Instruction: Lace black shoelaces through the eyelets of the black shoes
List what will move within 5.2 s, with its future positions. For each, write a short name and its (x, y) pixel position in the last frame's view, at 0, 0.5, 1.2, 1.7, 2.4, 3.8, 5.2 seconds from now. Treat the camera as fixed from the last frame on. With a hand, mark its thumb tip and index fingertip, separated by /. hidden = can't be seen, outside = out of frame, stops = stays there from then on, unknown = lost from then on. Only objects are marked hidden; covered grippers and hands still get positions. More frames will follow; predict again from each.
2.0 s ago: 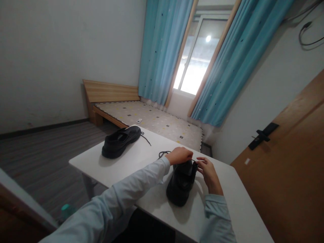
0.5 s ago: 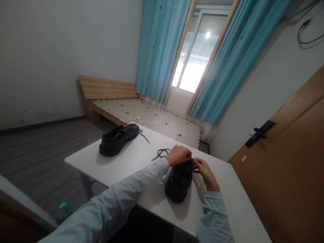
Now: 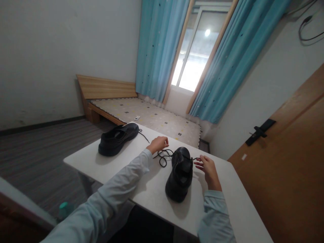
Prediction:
black shoelace: (167, 155) (168, 156) (171, 155) (179, 156) (180, 156) (180, 150) (188, 141)
right hand: (198, 155)/(199, 159) (211, 154)/(210, 158) (206, 149)/(204, 155) (189, 152)/(188, 158) (186, 154)/(186, 159) (178, 160)/(184, 151) (179, 161)/(186, 152)

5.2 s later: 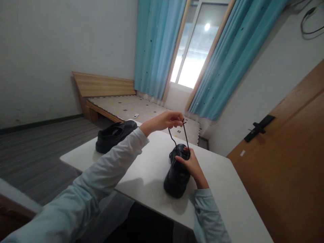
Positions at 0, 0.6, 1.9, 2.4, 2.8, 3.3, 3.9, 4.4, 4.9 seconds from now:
black shoelace: (185, 136) (186, 127) hidden (206, 121) (205, 120) (186, 128) (164, 143) (165, 149) (168, 146)
left hand: (183, 126)/(181, 126) (182, 101)/(180, 100) unknown
right hand: (177, 157)/(184, 148) (177, 157)/(186, 148) (175, 158)/(191, 147) (176, 158)/(191, 148) (176, 158)/(191, 148) (176, 158)/(192, 147) (175, 157)/(189, 147) (176, 156)/(186, 147) (176, 157)/(189, 146)

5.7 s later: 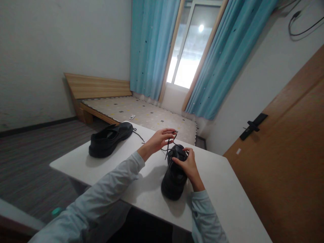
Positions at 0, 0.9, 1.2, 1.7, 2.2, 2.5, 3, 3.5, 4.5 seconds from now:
black shoelace: (172, 142) (168, 152) (168, 152) (165, 147) (163, 153) (169, 153) (167, 151) (170, 151) (171, 153)
left hand: (175, 136)/(176, 131) (174, 150)/(176, 146) (170, 148)/(172, 144) (159, 145)/(159, 147) (172, 147)/(180, 141) (179, 154)/(181, 155) (171, 148)/(171, 148) (171, 151)/(171, 150) (173, 152)/(173, 152)
right hand: (174, 157)/(183, 150) (182, 150)/(182, 154) (182, 150)/(181, 154) (180, 151)/(180, 156) (178, 152)/(179, 156) (175, 154)/(177, 156) (181, 152)/(179, 153) (178, 155)/(176, 152) (177, 155)/(176, 154)

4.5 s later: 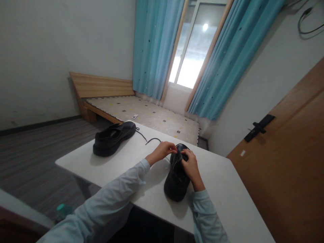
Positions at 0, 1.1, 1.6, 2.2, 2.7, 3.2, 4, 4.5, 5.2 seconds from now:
black shoelace: (174, 153) (173, 153) (180, 144) (192, 151) (194, 152) (198, 153) (200, 158) (194, 166) (191, 166)
left hand: (176, 153)/(176, 153) (172, 150)/(172, 148) (176, 145)/(174, 146) (178, 147)/(178, 148) (181, 147)/(181, 145) (180, 150)/(180, 150) (184, 161)/(187, 160) (184, 161)/(187, 159) (184, 161)/(186, 156)
right hand: (180, 156)/(179, 155) (187, 154)/(186, 155) (195, 151)/(193, 151) (209, 149)/(208, 150) (221, 150)/(222, 152) (237, 153)/(239, 156) (234, 152)/(235, 155) (194, 153)/(193, 154) (188, 156)/(188, 155)

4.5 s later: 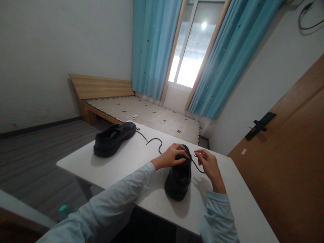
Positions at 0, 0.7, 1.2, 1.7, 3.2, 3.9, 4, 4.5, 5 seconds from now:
black shoelace: (195, 165) (193, 166) (192, 166) (190, 162) (179, 146) (176, 149) (175, 148) (174, 148) (172, 146)
left hand: (185, 161)/(189, 159) (186, 161)/(188, 155) (186, 162)/(189, 157) (185, 161)/(187, 158) (173, 135)/(172, 137) (170, 133)/(169, 134) (170, 133)/(169, 134) (168, 130)/(166, 131) (164, 129)/(163, 130)
right hand: (196, 152)/(195, 154) (190, 155)/(189, 154) (189, 154)/(187, 153) (187, 155)/(185, 153) (182, 163)/(187, 149) stops

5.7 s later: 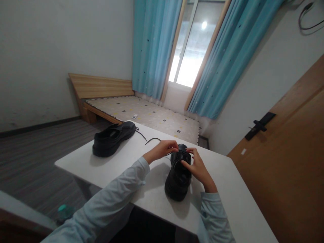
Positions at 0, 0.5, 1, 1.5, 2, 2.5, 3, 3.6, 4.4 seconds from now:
black shoelace: (175, 153) (176, 157) (176, 157) (177, 158) (178, 156) (184, 157) (190, 155) (191, 163) (185, 165)
left hand: (179, 151)/(178, 152) (179, 156)/(179, 154) (178, 156)/(178, 152) (179, 158)/(180, 155) (182, 165)/(184, 148) (182, 164)/(183, 145) (182, 164)/(184, 147) (181, 163)/(183, 148) (181, 160)/(183, 148)
right hand: (183, 161)/(186, 152) (182, 160)/(182, 159) (182, 160)/(180, 159) (181, 159)/(179, 158) (182, 159)/(181, 160) (186, 157)/(188, 161) (201, 153)/(202, 157) (197, 156)/(198, 161) (193, 170)/(191, 164)

